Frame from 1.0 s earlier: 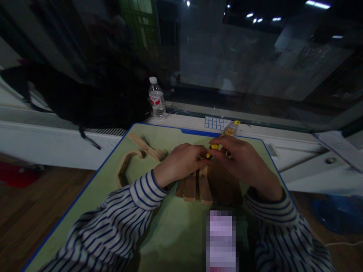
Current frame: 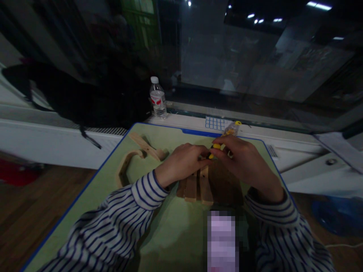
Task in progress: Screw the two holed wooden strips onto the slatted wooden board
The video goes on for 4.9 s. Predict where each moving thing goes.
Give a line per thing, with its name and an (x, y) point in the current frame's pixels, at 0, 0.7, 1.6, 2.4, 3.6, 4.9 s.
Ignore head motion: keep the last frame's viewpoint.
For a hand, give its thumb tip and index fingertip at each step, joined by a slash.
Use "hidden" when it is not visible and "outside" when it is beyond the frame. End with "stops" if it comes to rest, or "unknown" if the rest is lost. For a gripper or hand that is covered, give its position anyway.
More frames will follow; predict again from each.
left hand: (211, 162)/(208, 158) (206, 161)/(208, 162) (208, 161)/(208, 162) (210, 160)/(210, 158) (208, 208)/(208, 202) (208, 209)/(206, 204)

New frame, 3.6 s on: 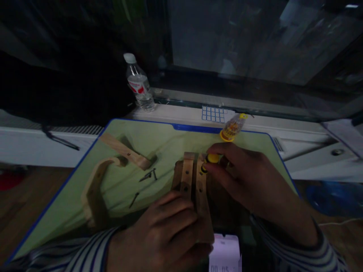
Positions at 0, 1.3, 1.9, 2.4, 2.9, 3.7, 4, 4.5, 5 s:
yellow and black screwdriver: (210, 161) (209, 165) (205, 171) (214, 171) (205, 172) (208, 158) (210, 159) (207, 159) (207, 166)
left hand: (208, 245)/(208, 234) (208, 245)/(205, 236) (207, 251)/(213, 219) (209, 249)/(215, 220) (201, 249)/(214, 221) (209, 250)/(213, 217) (201, 198)/(202, 190) (207, 168)/(201, 166) (212, 171)/(206, 164)
right hand: (209, 167)/(209, 158) (212, 172)/(206, 160) (214, 174)/(199, 165) (218, 168)/(222, 166) (208, 180)/(207, 173) (198, 157)/(209, 153) (201, 159)/(212, 154) (198, 165)/(204, 152) (212, 166)/(197, 157)

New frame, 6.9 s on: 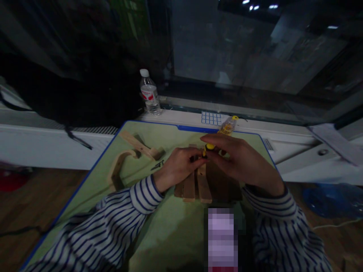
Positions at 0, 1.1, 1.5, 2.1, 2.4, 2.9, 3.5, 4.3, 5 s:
yellow and black screwdriver: (208, 149) (208, 150) (210, 151) (207, 150) (209, 150) (209, 156) (204, 159) (209, 153) (207, 149)
left hand: (206, 160)/(206, 159) (205, 158)/(210, 158) (203, 178)/(204, 171) (205, 211)/(204, 203) (206, 209)/(204, 201) (207, 211)/(206, 203) (206, 211)/(208, 204) (200, 191)/(204, 185) (208, 160)/(205, 158)
right hand: (209, 154)/(200, 142) (208, 151)/(202, 147) (207, 153)/(203, 148) (211, 154)/(202, 144) (208, 153)/(208, 151) (223, 161)/(208, 157) (212, 165)/(202, 160) (207, 154)/(213, 155) (213, 149)/(206, 151)

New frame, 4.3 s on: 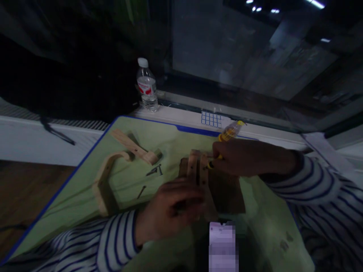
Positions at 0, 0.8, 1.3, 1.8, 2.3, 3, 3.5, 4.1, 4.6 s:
left hand: (205, 205)/(209, 198) (211, 167)/(208, 164) (211, 165)/(213, 161) (212, 165)/(208, 161) (206, 165)/(207, 165) (210, 167)/(207, 164) (210, 167)/(211, 162) (208, 167)/(207, 169) (210, 167)/(213, 162)
right hand: (213, 162)/(218, 163) (223, 159)/(214, 160) (220, 158)/(216, 156) (214, 159)/(207, 148) (211, 163)/(206, 153) (218, 167)/(207, 148) (218, 161)/(208, 153) (217, 161)/(211, 154) (214, 159)/(215, 153)

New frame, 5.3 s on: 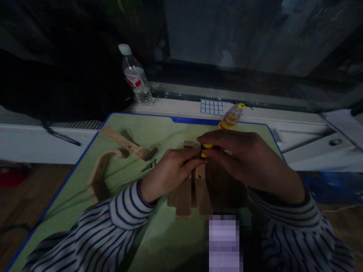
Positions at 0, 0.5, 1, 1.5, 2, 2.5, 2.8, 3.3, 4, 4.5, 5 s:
yellow and black screwdriver: (205, 150) (206, 145) (211, 146) (210, 143) (209, 145) (207, 150) (209, 146) (207, 148) (205, 148) (204, 151) (206, 147)
left hand: (203, 161)/(207, 159) (202, 159)/(204, 154) (200, 159)/(204, 166) (203, 159)/(207, 156) (200, 159)/(203, 168) (201, 159)/(202, 162) (200, 159)/(209, 159) (203, 159)/(205, 158) (201, 158)/(203, 157) stops
right hand: (211, 153)/(198, 146) (203, 153)/(199, 145) (204, 154)/(201, 145) (209, 153)/(198, 135) (208, 153)/(203, 146) (213, 154)/(198, 146) (209, 150)/(202, 145) (210, 154)/(196, 140) (202, 153)/(198, 148) (210, 154)/(199, 152) (206, 155)/(197, 144)

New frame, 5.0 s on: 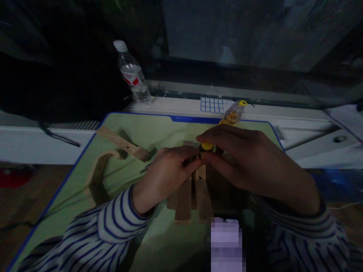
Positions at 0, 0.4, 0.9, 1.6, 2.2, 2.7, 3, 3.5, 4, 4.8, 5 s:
yellow and black screwdriver: (206, 148) (207, 147) (207, 149) (207, 148) (207, 148) (210, 144) (211, 145) (212, 146) (212, 146) (272, 164) (284, 187)
left hand: (203, 158)/(203, 160) (203, 159)/(207, 161) (203, 160)/(207, 156) (202, 161)/(206, 161) (202, 160)/(206, 160) (202, 159)/(207, 159) (201, 160)/(204, 168) (202, 160)/(207, 160) (202, 160)/(205, 164) (195, 227)/(200, 201) (199, 230)/(205, 213)
right hand: (207, 156)/(197, 145) (209, 151)/(204, 145) (213, 155)/(197, 143) (207, 154)/(201, 147) (212, 150)/(202, 145) (213, 148)/(207, 144) (210, 152)/(209, 148) (205, 154)/(212, 152) (206, 154)/(213, 151) (287, 179)/(285, 163) (294, 203)/(296, 190)

